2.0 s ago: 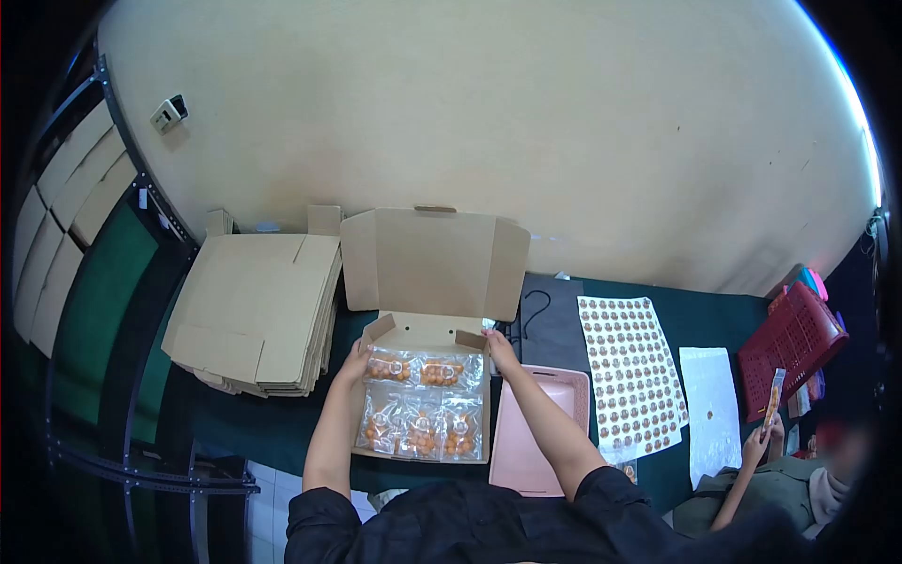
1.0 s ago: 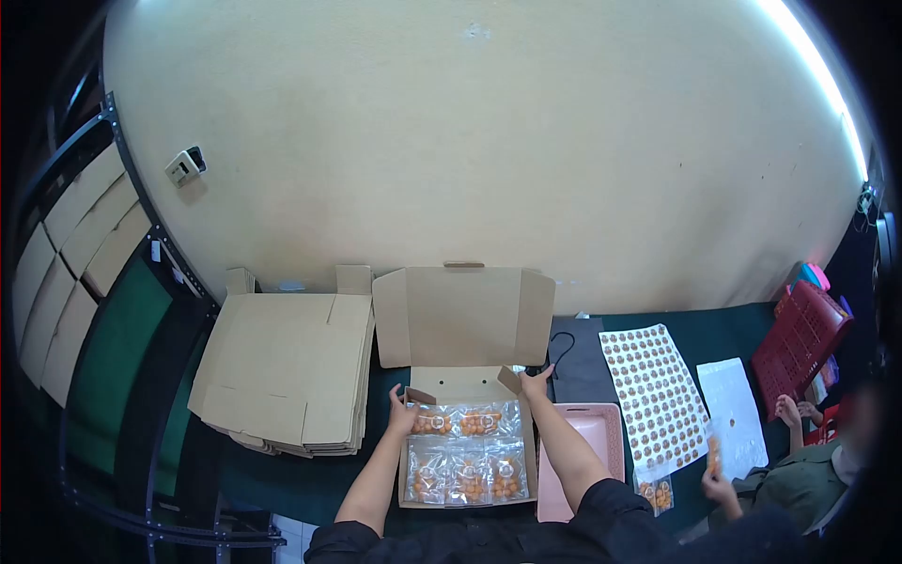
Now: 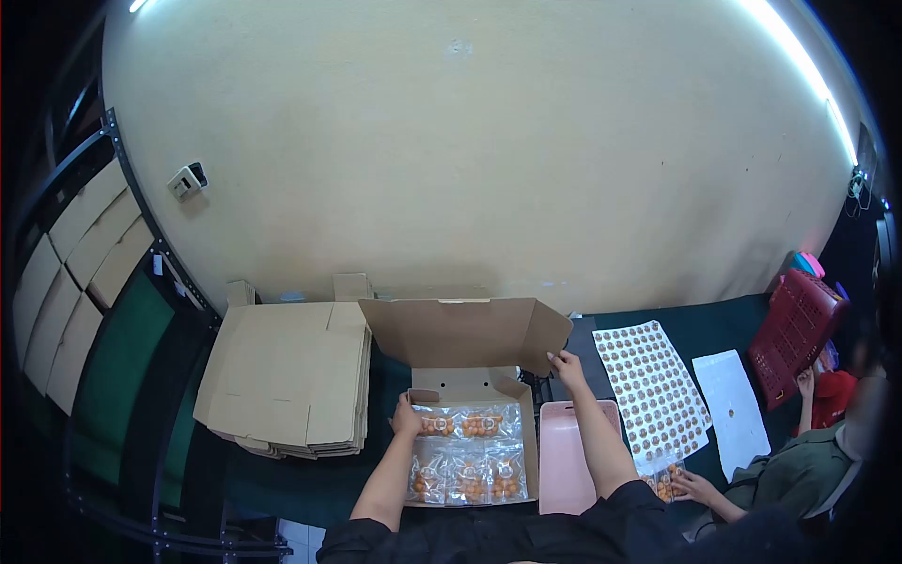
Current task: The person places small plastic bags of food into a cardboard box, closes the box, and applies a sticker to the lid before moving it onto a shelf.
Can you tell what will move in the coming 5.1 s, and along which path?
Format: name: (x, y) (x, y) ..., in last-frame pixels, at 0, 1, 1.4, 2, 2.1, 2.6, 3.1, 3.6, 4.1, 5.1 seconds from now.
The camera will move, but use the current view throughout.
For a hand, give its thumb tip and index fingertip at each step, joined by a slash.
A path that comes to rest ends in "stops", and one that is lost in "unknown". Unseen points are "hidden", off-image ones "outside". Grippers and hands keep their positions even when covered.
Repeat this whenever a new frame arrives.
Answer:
cardboard box with hinged lid: (467, 416) (469, 428) (469, 438) (466, 443) (470, 446) (468, 449) (462, 436) stops
left hand: (419, 414)/(407, 396) (386, 384)/(384, 378) (408, 422)/(399, 419) (410, 436)/(397, 426) (415, 446)/(408, 443) (380, 465)/(397, 456) (420, 473)/(399, 447) (409, 466)/(400, 455) (394, 460)/(405, 453) (388, 460)/(403, 454)
right hand: (548, 356)/(545, 356) (572, 404)/(567, 403) (548, 417)/(551, 410) (542, 429)/(547, 419) (541, 440)/(546, 430) (551, 460)/(543, 459) (518, 459)/(517, 447) (479, 495)/(476, 456) (483, 483)/(477, 447) (478, 492)/(462, 454)

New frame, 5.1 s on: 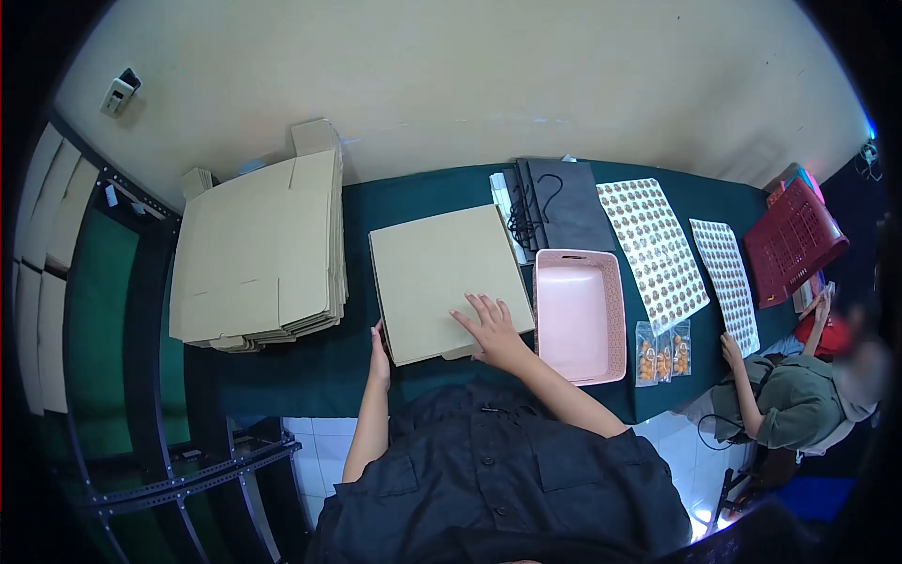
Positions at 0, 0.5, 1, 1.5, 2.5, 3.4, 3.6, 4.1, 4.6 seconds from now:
bunch of clear bags of orange snacks: (662, 352) (662, 352) (662, 352) (662, 352) (663, 355) (580, 299) (571, 312) stops
left hand: (372, 327)/(388, 318) (370, 328)/(389, 321) (401, 336)/(379, 321) (469, 332)/(469, 306) (646, 373)/(640, 350) (604, 305)/(589, 295) (586, 315)/(559, 283) (649, 349)/(658, 324) (656, 341)/(661, 322)
right hand: (474, 356)/(454, 311) (476, 348)/(458, 308) (461, 349)/(458, 315) (546, 365)/(546, 354) (685, 364)/(689, 354) (648, 314)/(651, 296) (665, 322)/(665, 318) (663, 329)/(664, 325) (676, 321)/(672, 321)

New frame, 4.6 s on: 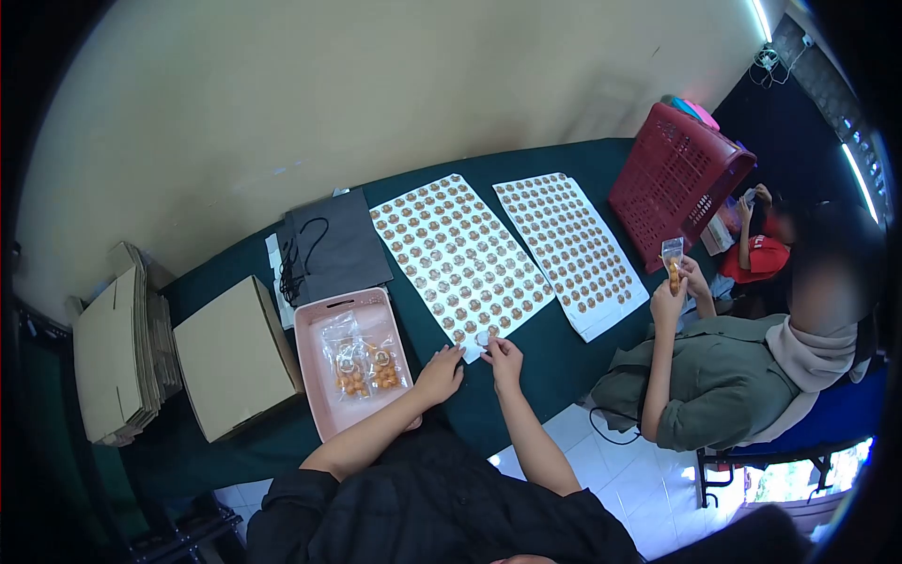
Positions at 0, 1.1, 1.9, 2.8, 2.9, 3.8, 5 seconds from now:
small round sticker: (492, 334) (272, 402) (247, 426) (240, 420) stops
left hand: (459, 373)/(462, 347) (273, 405)/(279, 402) (221, 417)/(207, 394) (230, 415)/(211, 393) (231, 412)/(211, 392) (237, 414)/(211, 394) (237, 417)/(210, 393)
right hand: (491, 338)/(489, 339) (284, 407)/(284, 405) (255, 423)/(257, 419) (251, 420)/(256, 420) stops

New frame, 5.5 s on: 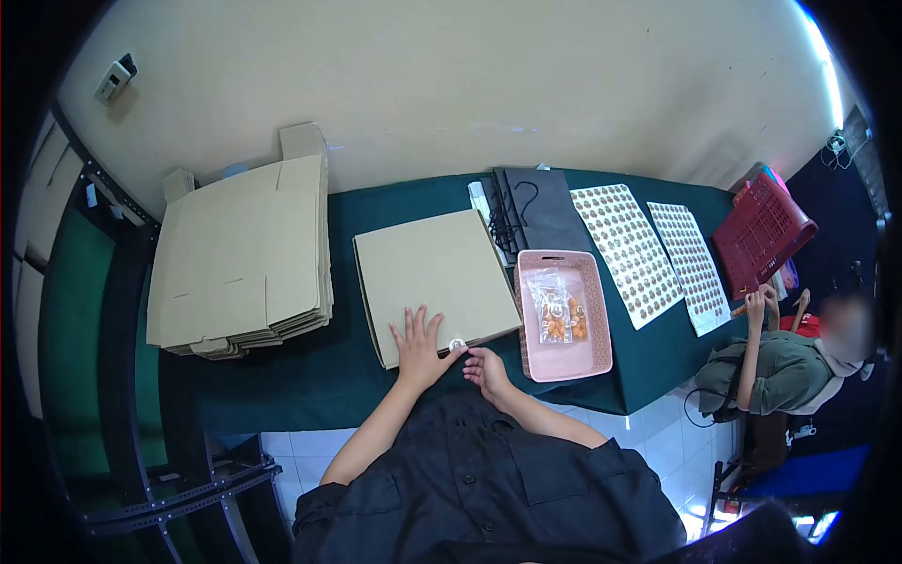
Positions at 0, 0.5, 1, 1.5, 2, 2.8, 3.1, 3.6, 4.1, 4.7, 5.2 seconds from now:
cardboard box with hinged lid: (434, 286) (434, 286) (434, 286) (434, 286) (434, 286) (434, 286) (434, 284) (440, 300) (434, 400) (365, 501) outside
small round sticker: (457, 345) (457, 345) (453, 341) (452, 339) (457, 340) (456, 341) (458, 341) (447, 363) hidden hidden hidden
right hand: (476, 352)/(469, 353) (454, 345)/(458, 361) (453, 342)/(455, 360) (461, 336)/(452, 357) (469, 331)/(464, 350) (499, 321)/(520, 299) (500, 321)/(520, 302) (507, 372)/(523, 345) (535, 429)/(529, 415) (485, 497)/(474, 483) outside

